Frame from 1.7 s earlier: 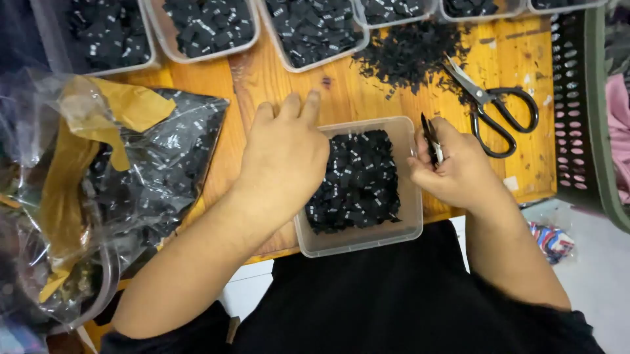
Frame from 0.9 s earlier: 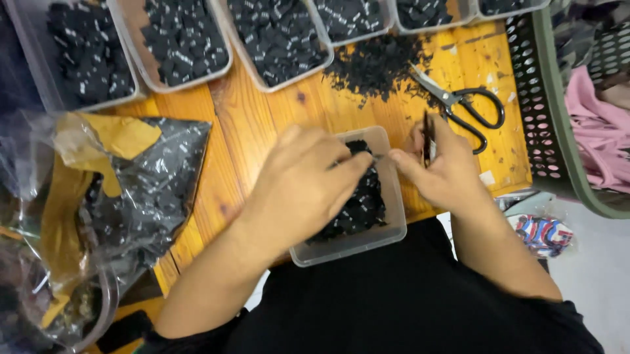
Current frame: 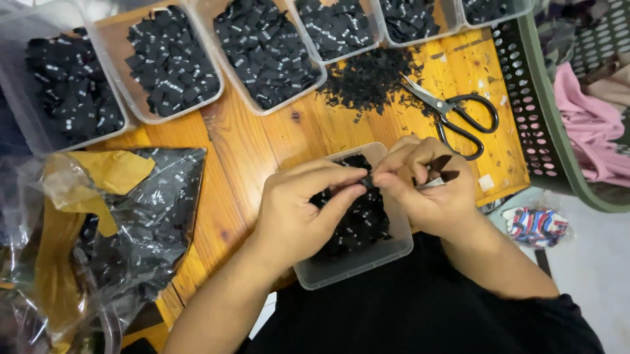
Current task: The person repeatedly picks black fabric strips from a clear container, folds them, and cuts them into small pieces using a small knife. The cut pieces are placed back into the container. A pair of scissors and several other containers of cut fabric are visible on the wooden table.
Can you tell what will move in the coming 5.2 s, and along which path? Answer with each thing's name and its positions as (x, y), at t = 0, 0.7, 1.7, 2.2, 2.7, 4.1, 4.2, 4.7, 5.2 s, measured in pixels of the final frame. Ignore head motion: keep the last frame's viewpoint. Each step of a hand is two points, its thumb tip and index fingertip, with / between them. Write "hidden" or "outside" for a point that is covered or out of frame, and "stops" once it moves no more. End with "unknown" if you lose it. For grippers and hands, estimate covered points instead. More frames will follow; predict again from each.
small thread snips: (436, 175) (379, 178) (365, 182) (382, 170) (400, 170) (261, 60) (226, 48) (247, 21) (422, 109)
small black fabric label: (367, 181) (351, 167) (348, 175) (339, 164) (364, 183) hidden hidden hidden hidden
left hand: (363, 187)/(364, 173) (344, 172)/(350, 165) (345, 179)/(343, 173) (336, 169)/(340, 157) (353, 188)/(351, 165) (294, 166)/(313, 161) (291, 169)/(315, 163) (295, 170)/(318, 166) (299, 164)/(313, 160)
right hand: (382, 177)/(421, 181) (381, 193)/(364, 171) (365, 194)/(351, 175) (386, 180)/(368, 161) (374, 181)/(372, 172) (244, 73)/(256, 76) (213, 60)/(245, 63) (237, 51)/(250, 54) (392, 114)/(394, 110)

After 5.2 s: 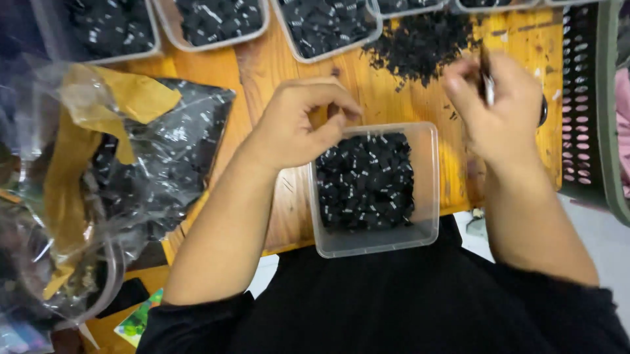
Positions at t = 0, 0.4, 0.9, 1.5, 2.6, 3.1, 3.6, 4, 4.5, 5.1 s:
small thread snips: (486, 79) (435, 173) (441, 176) (452, 180) (463, 165) (434, 165) (409, 164) stops
small black fabric label: hidden hidden hidden (404, 165) (412, 159) (402, 150) stops
left hand: (343, 116)/(359, 114) (344, 116)/(368, 117) (354, 124)/(370, 132) (402, 170)/(414, 143) (418, 162)/(418, 152) (395, 146)/(394, 141) (399, 155)/(400, 147) stops
right hand: (451, 80)/(452, 77) (449, 176)/(416, 161) (381, 153)/(370, 152) (400, 168)/(399, 159) (411, 163)/(412, 155) (441, 164)/(407, 156) (414, 178)/(402, 170) stops

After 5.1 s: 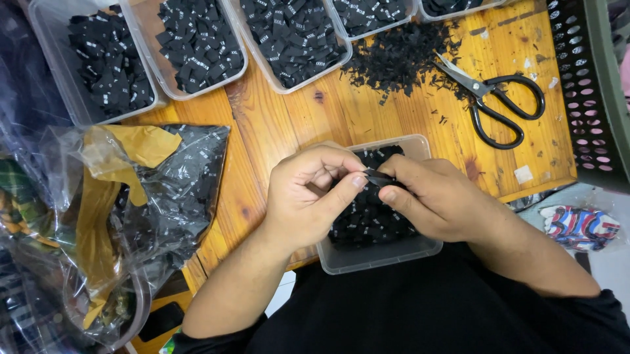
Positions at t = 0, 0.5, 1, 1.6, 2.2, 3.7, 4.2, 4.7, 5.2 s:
small thread snips: (381, 179) (380, 178) (381, 181) (421, 158) (382, 176) (422, 146) (395, 56) (393, 132) (343, 184)
left hand: (362, 177)/(360, 171) (364, 180)/(363, 174) (363, 180)/(363, 176) (371, 181)/(373, 168) (361, 174)/(361, 170) (366, 176)/(372, 161) (310, 131)/(316, 125) (285, 119)/(292, 111) (287, 116)/(296, 108)
right hand: (387, 193)/(381, 186) (385, 193)/(380, 185) (385, 194)/(382, 188) (386, 176)/(385, 165) (388, 185)/(379, 181) (387, 164)/(387, 156) (359, 71)/(372, 86) (358, 140)/(357, 139) (363, 180)/(350, 167)

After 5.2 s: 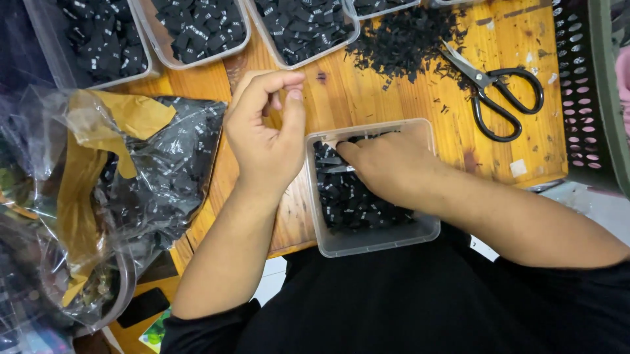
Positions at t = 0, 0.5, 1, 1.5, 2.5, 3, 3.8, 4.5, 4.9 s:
small thread snips: (341, 168) (377, 148) (415, 137) (412, 142) (416, 147) (435, 135) (421, 150) (416, 156) (416, 140)
small black fabric label: hidden (347, 150) (370, 152) (366, 150) (366, 150) (392, 144) (373, 161) (367, 146) (372, 151)
left hand: (292, 87)/(303, 77) (311, 100)/(322, 89) (368, 160)/(366, 125) (364, 153)/(364, 117) (354, 145)/(367, 134) (386, 167)/(381, 144) (371, 166)/(362, 166) (358, 144)/(361, 113) (368, 156)/(362, 110)
right hand: (361, 164)/(348, 151) (356, 151)/(347, 140) (376, 152)/(366, 142) (372, 168)/(364, 133) (384, 150)/(374, 145) (403, 143)/(387, 143) (382, 161)/(384, 160) (388, 158)/(382, 149) (380, 150)/(379, 147)

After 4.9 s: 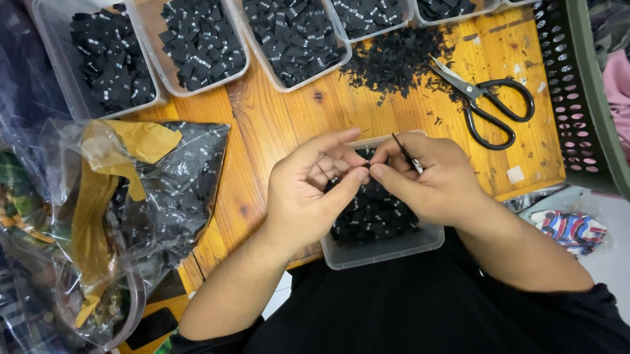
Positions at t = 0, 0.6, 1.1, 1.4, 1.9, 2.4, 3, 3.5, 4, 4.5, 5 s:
small thread snips: (408, 155) (380, 165) (372, 166) (371, 167) (371, 167) (413, 124) (410, 148) (401, 165) (409, 157) (406, 158) (373, 164)
small black fabric label: (367, 167) (358, 156) (359, 157) (359, 159) (360, 163) (351, 152) (360, 136) (365, 156) (369, 171) (367, 164) (347, 154)
left hand: (363, 173)/(355, 130) (351, 158)/(354, 151) (352, 161)/(356, 152) (355, 163)/(357, 155) (356, 166)/(359, 159) (344, 160)/(347, 133) (350, 171)/(366, 142) (362, 169)/(372, 162) (364, 170)/(359, 167) (364, 170)/(366, 159) (342, 160)/(344, 153)
right hand: (375, 166)/(374, 163) (383, 167)/(371, 167) (376, 171)/(370, 174) (376, 172)/(371, 176) (376, 171)/(375, 183) (418, 109)/(381, 110) (380, 169)/(375, 155) (375, 180)/(390, 183) (382, 174)/(381, 166) (376, 169)/(379, 168) (375, 175)/(380, 181)

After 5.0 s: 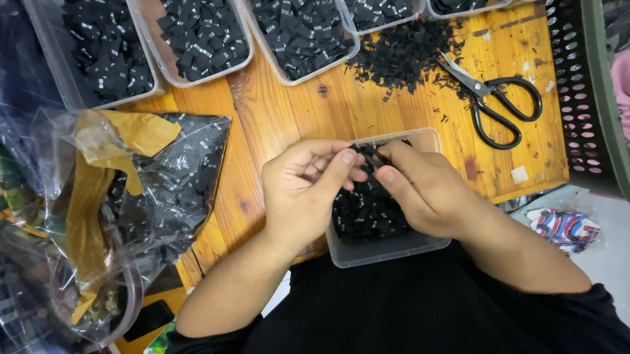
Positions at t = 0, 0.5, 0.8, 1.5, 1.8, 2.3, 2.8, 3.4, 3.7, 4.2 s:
small thread snips: (380, 160) (370, 160) (369, 159) (368, 157) (368, 156) (457, 117) (448, 92) (444, 95) (446, 89) (465, 88)
small black fabric label: (355, 149) (360, 153) (360, 152) (359, 151) (361, 150) (356, 142) (304, 79) hidden hidden hidden
left hand: (350, 156)/(352, 149) (356, 157)/(358, 146) (356, 159)/(358, 148) (355, 157)/(359, 150) (355, 154)/(357, 147) (351, 152)/(356, 134) (302, 91)/(295, 75) (297, 48)/(304, 22) (275, 24)/(292, 3) (384, 138)/(389, 141)
right hand: (383, 172)/(386, 177) (376, 165)/(368, 170) (375, 163)/(366, 171) (374, 162)/(370, 175) (373, 155)/(370, 175) (464, 109)/(424, 114) (435, 96)/(425, 89) (435, 97)/(426, 87) (434, 98)/(429, 94) (439, 92)/(444, 87)

